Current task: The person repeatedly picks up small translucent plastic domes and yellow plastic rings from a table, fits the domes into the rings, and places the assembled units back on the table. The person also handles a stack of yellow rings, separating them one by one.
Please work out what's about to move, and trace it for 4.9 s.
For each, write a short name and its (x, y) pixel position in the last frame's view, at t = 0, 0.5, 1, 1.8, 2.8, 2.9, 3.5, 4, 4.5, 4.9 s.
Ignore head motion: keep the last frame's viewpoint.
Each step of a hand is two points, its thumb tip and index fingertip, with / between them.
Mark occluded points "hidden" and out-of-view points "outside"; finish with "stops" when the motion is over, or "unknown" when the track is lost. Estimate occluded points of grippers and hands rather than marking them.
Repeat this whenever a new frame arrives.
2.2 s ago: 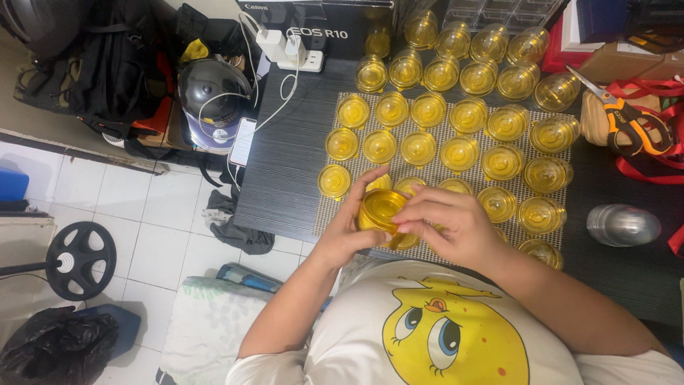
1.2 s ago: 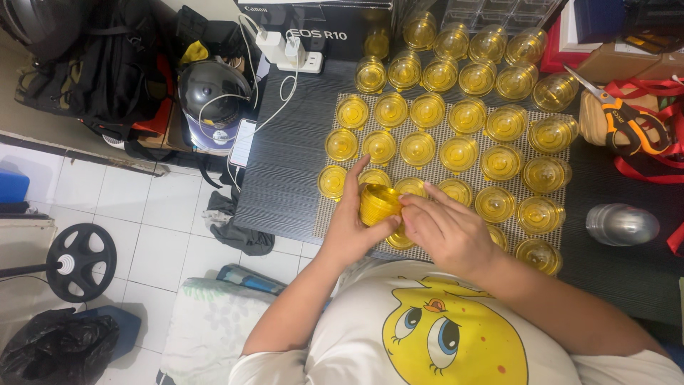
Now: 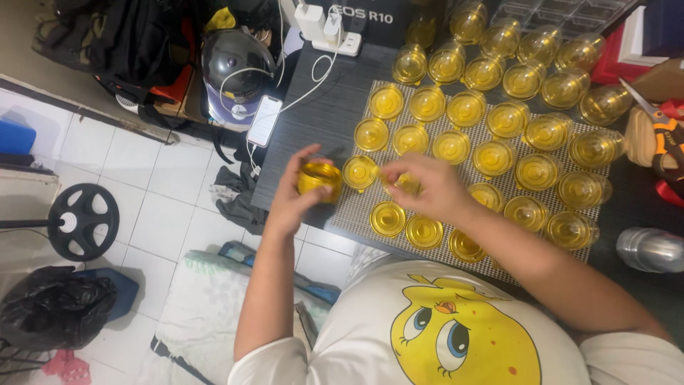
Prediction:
stack of yellow plastic rings: (320, 181) (314, 171) (404, 195) (535, 203) (598, 234) (595, 234) (588, 256) (553, 200) (562, 222) (562, 226)
yellow plastic ring: (398, 182) (344, 209) stops
yellow plastic ring: hidden hidden hidden hidden (651, 218) (644, 219) (646, 237) (643, 207) (671, 213) (671, 213)
left hand: (328, 191)/(320, 147) (315, 175)/(304, 139) (416, 215)/(412, 148) (551, 228)/(550, 165) (581, 263)/(645, 226) (574, 262)/(647, 225) (567, 281)/(645, 247) (562, 209)/(580, 178) (568, 241)/(594, 197) (566, 256)/(596, 203)
right hand: (392, 192)/(385, 177) (362, 232)/(353, 224) (429, 214)/(422, 196) (563, 225)/(570, 225) (672, 232)/outside (657, 239)/outside (647, 242)/(662, 231) (620, 237)/(635, 205) (596, 252)/(603, 237) (582, 257)/(592, 243)

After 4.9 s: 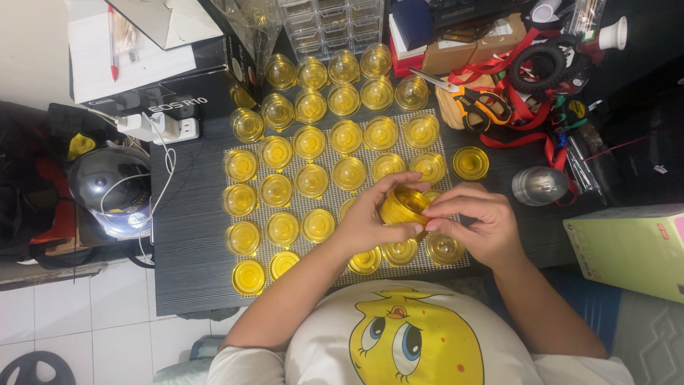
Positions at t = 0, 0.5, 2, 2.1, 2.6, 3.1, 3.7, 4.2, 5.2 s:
yellow plastic ring: hidden hidden hidden hidden hidden hidden hidden (414, 204) (492, 235)
left hand: (418, 231)/(421, 177) (417, 223)/(405, 172) (405, 223)/(406, 166) (404, 223)/(406, 167) (410, 224)/(400, 187) (410, 235)/(398, 192) (411, 224)/(389, 184) (409, 232)/(393, 179) (409, 232)/(416, 173)
right hand: (428, 227)/(428, 213) (427, 219)/(429, 213) (475, 216)/(478, 204) (471, 215)/(472, 203) (448, 223)/(446, 210) (422, 235)/(418, 221) (422, 223)/(423, 217) (434, 199)/(439, 202) (480, 257)/(487, 245)

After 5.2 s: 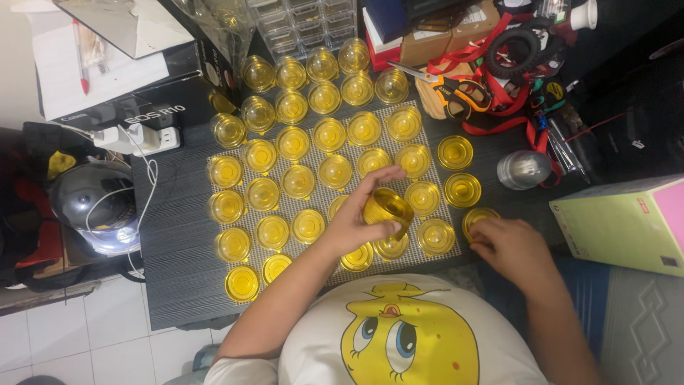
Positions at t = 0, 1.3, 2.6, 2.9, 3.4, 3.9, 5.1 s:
stack of yellow plastic rings: (388, 211) (285, 229) (282, 237) (251, 246) (198, 232) (171, 229) (198, 225)
yellow plastic ring: (481, 225) (442, 228) hidden hidden hidden hidden hidden
yellow plastic ring: hidden hidden (302, 163) (264, 198) (200, 169) (193, 169) (156, 187)
left hand: (396, 229)/(398, 169) (304, 247)/(276, 185) (292, 247)/(271, 182) (237, 264)/(248, 195) (191, 242)/(189, 194) (162, 231)/(147, 205) (211, 226)/(191, 212)
right hand: (472, 247)/(477, 235) (312, 234)/(307, 228) (325, 154)/(325, 149) (289, 206)/(290, 206) (208, 163)/(200, 151) (192, 156)/(184, 148) (205, 224)/(201, 219)

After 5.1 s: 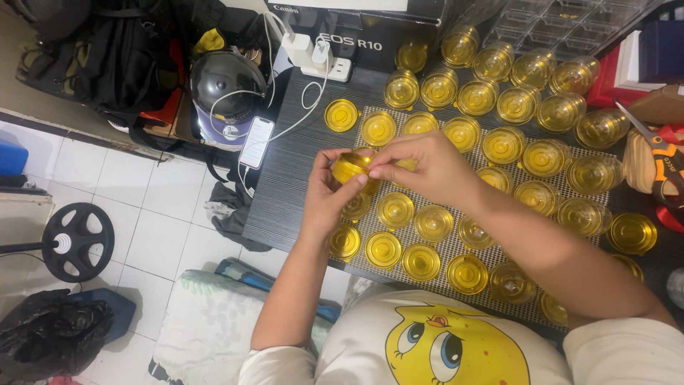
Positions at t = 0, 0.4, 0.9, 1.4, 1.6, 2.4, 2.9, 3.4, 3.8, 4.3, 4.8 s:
stack of yellow plastic rings: (352, 169) (348, 167) (345, 183) (303, 188) (303, 188) (305, 175) (326, 172) (329, 173) (339, 177) (334, 192) (315, 200)
yellow plastic ring: hidden hidden (375, 124) (320, 151) (321, 153) (331, 145) stops
left hand: (364, 177)/(350, 153) (366, 173)/(341, 151) (350, 188)/(335, 137) (295, 188)/(315, 159) (298, 189)/(312, 162) (307, 172)/(305, 153) (340, 179)/(332, 151) (347, 177)/(330, 147) (357, 186)/(338, 147) (325, 207)/(340, 147) (295, 208)/(334, 164)
right hand: (374, 175)/(371, 167) (373, 178)/(375, 164) (396, 126)/(400, 120) (338, 148)/(337, 126) (323, 142)/(320, 130) (324, 172)/(317, 162) (350, 181)/(345, 168) (355, 182)/(357, 170) (371, 156)/(372, 151) (390, 166)/(385, 159) (350, 150)/(348, 140)

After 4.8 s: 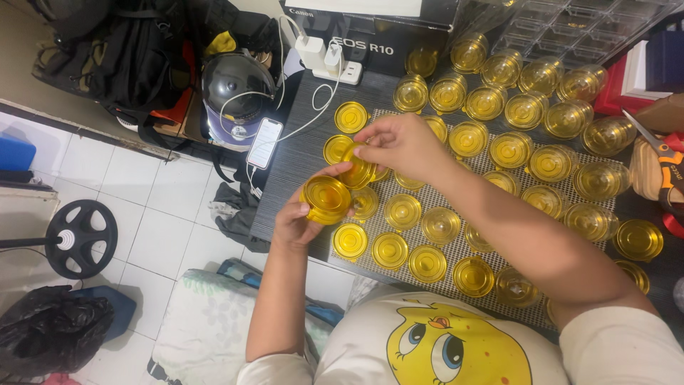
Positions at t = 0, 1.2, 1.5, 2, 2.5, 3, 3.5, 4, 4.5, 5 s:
stack of yellow plastic rings: (326, 199) (298, 202) (301, 206) (329, 218) stops
yellow plastic ring: (360, 166) (332, 185) stops
stack of clear plastic domes: outside outside outside outside outside outside (678, 294) (668, 289) (601, 252) (576, 267)
left hand: (304, 207)/(343, 165) (310, 218)/(294, 183) (313, 224)/(293, 189) (428, 210)/(435, 166) (515, 258)/(542, 226) (606, 308)/(636, 250) (593, 298)/(622, 247) (581, 295)/(596, 229) (558, 267)/(566, 221) (548, 262)/(560, 250)
right hand: (359, 152)/(357, 142) (416, 190)/(412, 174) (547, 219)/(549, 195) outside (678, 304)/outside (585, 307)/(638, 261) (575, 300)/(628, 258) (570, 289)/(643, 265) (599, 273)/(617, 250) (587, 289)/(583, 281)

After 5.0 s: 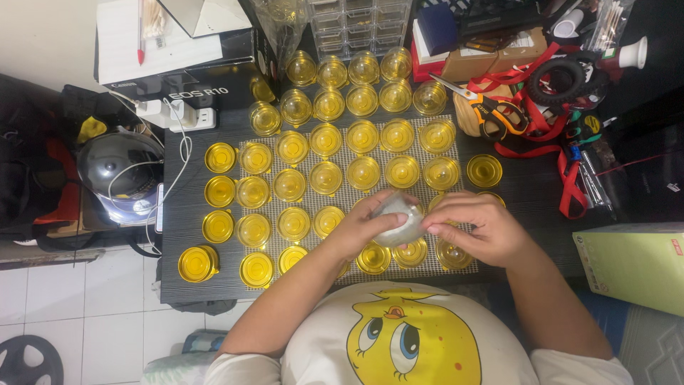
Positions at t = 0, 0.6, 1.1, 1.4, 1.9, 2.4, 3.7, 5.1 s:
stack of clear plastic domes: (399, 220) (396, 220) (391, 215) (374, 220) (376, 224) (384, 220) (398, 228) (381, 232)
clear plastic dome: hidden hidden hidden (449, 198) (436, 201) (548, 157) (492, 171) (492, 171)
left hand: (401, 220)/(414, 205) (401, 223)/(413, 204) (405, 230)/(407, 198) (368, 234)/(393, 199) (355, 226)/(404, 202) (381, 230)/(391, 187) (412, 241)/(409, 210) (381, 249)/(398, 208)
right hand: (431, 231)/(426, 226) (426, 237)/(425, 229) (426, 225)/(428, 222) (485, 199)/(476, 201) (432, 233)/(448, 175) (524, 170)/(559, 135) (422, 252)/(420, 243) (466, 219)/(461, 223)

